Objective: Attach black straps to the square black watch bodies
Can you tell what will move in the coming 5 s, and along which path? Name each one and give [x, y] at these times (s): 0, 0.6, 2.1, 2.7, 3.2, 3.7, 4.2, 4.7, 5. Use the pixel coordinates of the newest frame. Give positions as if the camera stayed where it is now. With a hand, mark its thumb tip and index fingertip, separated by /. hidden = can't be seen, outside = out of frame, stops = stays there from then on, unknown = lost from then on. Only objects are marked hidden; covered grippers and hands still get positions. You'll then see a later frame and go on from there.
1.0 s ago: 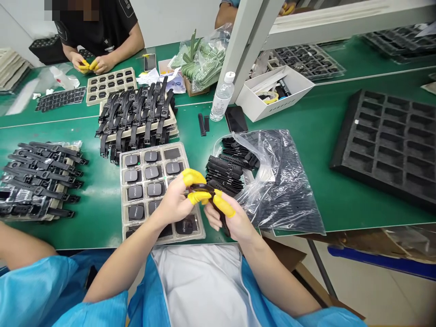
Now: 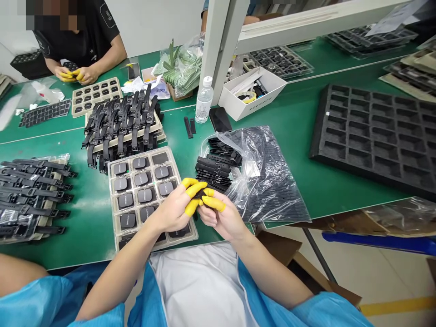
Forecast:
square black watch body: [199, 194] [198, 191] [158, 159] stops
square black watch body: [140, 163] [140, 163] hidden [191, 197] [192, 198] [180, 197] [192, 196] [194, 199] [197, 202]
black watch strap: [208, 202] [209, 197] [178, 164] stops
black watch strap: hidden hidden [239, 185] [201, 209] [204, 206] [201, 210] [200, 205] [205, 204] [206, 204]
left hand: [193, 199]/[209, 185] [190, 198]/[203, 180] [150, 166]/[149, 163] [184, 200]/[201, 189] [190, 204]/[201, 190] [186, 198]/[187, 193] [186, 199]/[201, 186] [192, 205]/[208, 188] [195, 209]/[206, 194]
right hand: [203, 197]/[204, 202] [200, 198]/[202, 198] [237, 172]/[233, 171] [194, 202]/[195, 209] [197, 198]/[197, 207] [197, 202]/[195, 209] [193, 201]/[194, 208] [200, 199]/[200, 203] [198, 202]/[199, 207]

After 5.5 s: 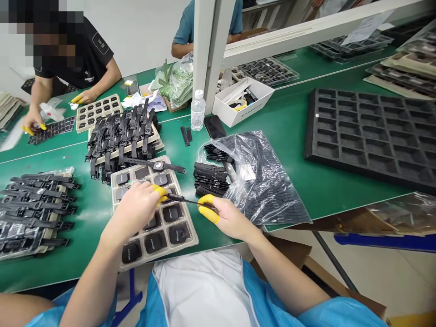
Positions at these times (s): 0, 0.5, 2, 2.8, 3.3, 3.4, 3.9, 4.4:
square black watch body: [166, 196] [142, 170] stops
square black watch body: [123, 179] hidden [180, 198] [189, 207] [192, 206] [192, 206] [164, 196] [190, 210]
black watch strap: [191, 202] [160, 171] hidden hidden hidden hidden hidden hidden
black watch strap: hidden [204, 191] [200, 228] [199, 217] [203, 215] [204, 215] [192, 215] [198, 216]
left hand: [154, 196]/[163, 195] [132, 169]/[135, 170] [190, 199]/[185, 198] [182, 212]/[198, 200] [189, 215]/[199, 199] [189, 215]/[199, 200] [168, 198]/[167, 193] [185, 213]/[201, 199]
right hand: [200, 206]/[199, 206] [213, 194]/[209, 192] [236, 231]/[210, 235] [194, 214]/[194, 218] [196, 210]/[199, 213] [196, 209]/[199, 214] [196, 213]/[197, 226] [191, 216]/[194, 223]

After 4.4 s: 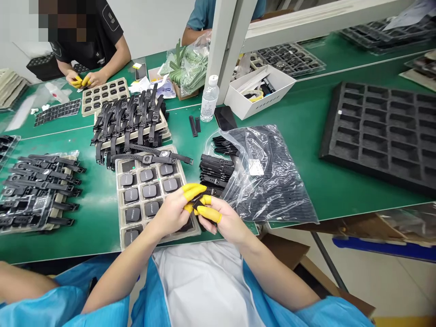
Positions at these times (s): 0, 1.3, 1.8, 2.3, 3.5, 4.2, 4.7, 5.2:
square black watch body: [196, 199] [167, 203] [127, 169] hidden [124, 164] stops
square black watch body: [166, 169] [166, 169] [166, 169] [166, 169] [189, 191] [196, 203] [199, 199] [199, 201]
black watch strap: [203, 206] [194, 212] [147, 169] hidden hidden hidden hidden hidden
black watch strap: hidden hidden [206, 189] [203, 221] [213, 209] [204, 212] [210, 211] [209, 212]
left hand: [189, 202]/[207, 190] [157, 206]/[166, 206] [113, 168]/[119, 169] [135, 164]/[136, 164] [191, 197]/[195, 188] [190, 204]/[208, 196] [190, 203]/[206, 191] [193, 207]/[206, 193]
right hand: [197, 206]/[199, 213] [205, 216]/[201, 216] [216, 194]/[213, 191] [228, 193]/[221, 188] [212, 209]/[209, 206] [202, 212]/[199, 219] [204, 205]/[204, 212] [204, 206]/[204, 213]

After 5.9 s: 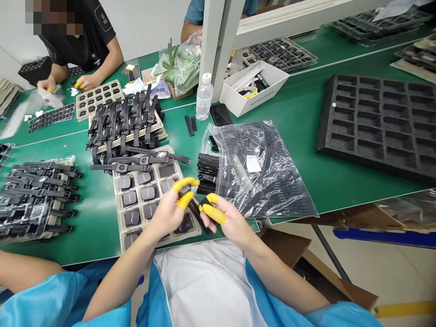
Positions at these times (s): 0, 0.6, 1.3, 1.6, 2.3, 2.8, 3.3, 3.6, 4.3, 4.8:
square black watch body: [185, 195] [198, 201] [198, 203] [158, 183] [165, 170] stops
square black watch body: [144, 177] [144, 177] [144, 177] [145, 177] [145, 178] [145, 178] [187, 203] [186, 201] [188, 199] [134, 181]
black watch strap: [198, 215] [206, 208] [209, 206] [183, 189] [181, 172] stops
black watch strap: hidden hidden hidden hidden [204, 161] [200, 180] [196, 213] [195, 211] [197, 208] [167, 199]
left hand: [185, 194]/[191, 181] [190, 205]/[207, 190] [193, 210]/[207, 190] [154, 184]/[161, 184] [144, 183]/[142, 184] [149, 181]/[149, 179] [181, 203]/[197, 192] [182, 203]/[195, 189] [184, 206]/[194, 190] [144, 179]/[144, 175]
right hand: [203, 204]/[205, 212] [202, 204]/[202, 210] [202, 209]/[201, 208] [199, 193]/[195, 194] [206, 158]/[208, 158] [199, 172]/[200, 172] [189, 210]/[190, 216] [191, 206]/[191, 212] [191, 201]/[194, 209] [193, 208]/[197, 218]

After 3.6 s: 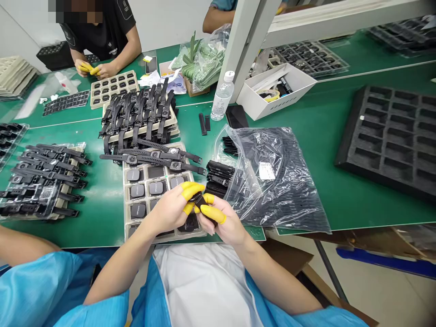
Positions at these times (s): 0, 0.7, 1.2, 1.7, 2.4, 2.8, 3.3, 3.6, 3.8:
square black watch body: [197, 199] [198, 198] [146, 173] [199, 198] [201, 201] [182, 189] [154, 171] stops
black watch strap: [206, 211] [208, 208] [178, 195] [203, 221] [210, 205] [202, 198] [170, 171] hidden hidden
left hand: [192, 201]/[208, 189] [194, 204]/[206, 189] [158, 171]/[157, 167] [189, 200]/[209, 188] [197, 206]/[210, 192] [172, 195]/[186, 178] [130, 166]/[138, 167] [132, 177]/[131, 174] [131, 183]/[133, 179]
right hand: [202, 205]/[201, 211] [203, 200]/[204, 208] [204, 207]/[205, 218] [200, 203]/[200, 210] [201, 201]/[203, 207] [200, 204]/[200, 203] [175, 173]/[176, 170] [205, 160]/[206, 156] [214, 161]/[217, 159]

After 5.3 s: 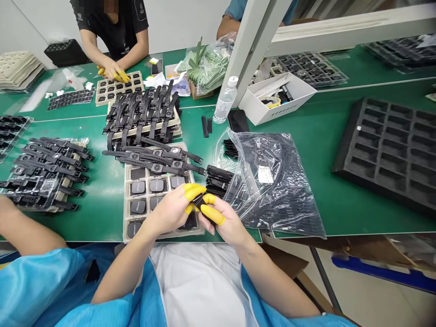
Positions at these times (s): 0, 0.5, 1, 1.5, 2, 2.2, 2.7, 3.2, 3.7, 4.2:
square black watch body: [198, 201] [197, 199] [192, 198] [154, 177] [197, 199] [196, 199] [199, 202] [173, 192] [134, 175] hidden
black watch strap: [206, 212] [207, 209] [211, 212] [184, 193] [203, 218] [201, 220] [208, 206] [197, 199] [155, 176] hidden
left hand: [189, 202]/[208, 191] [194, 207]/[207, 188] [195, 204]/[202, 192] [157, 174]/[147, 173] [189, 201]/[209, 189] [188, 201]/[207, 189] [197, 208]/[208, 192] [166, 195]/[179, 187] [125, 171]/[127, 172] [141, 174]/[139, 166]
right hand: [202, 206]/[199, 210] [203, 200]/[204, 207] [204, 201]/[202, 206] [205, 203]/[207, 213] [197, 207]/[197, 213] [199, 205]/[201, 212] [200, 203]/[202, 209] [198, 206]/[197, 206] [218, 170]/[218, 168] [218, 167]/[219, 167]

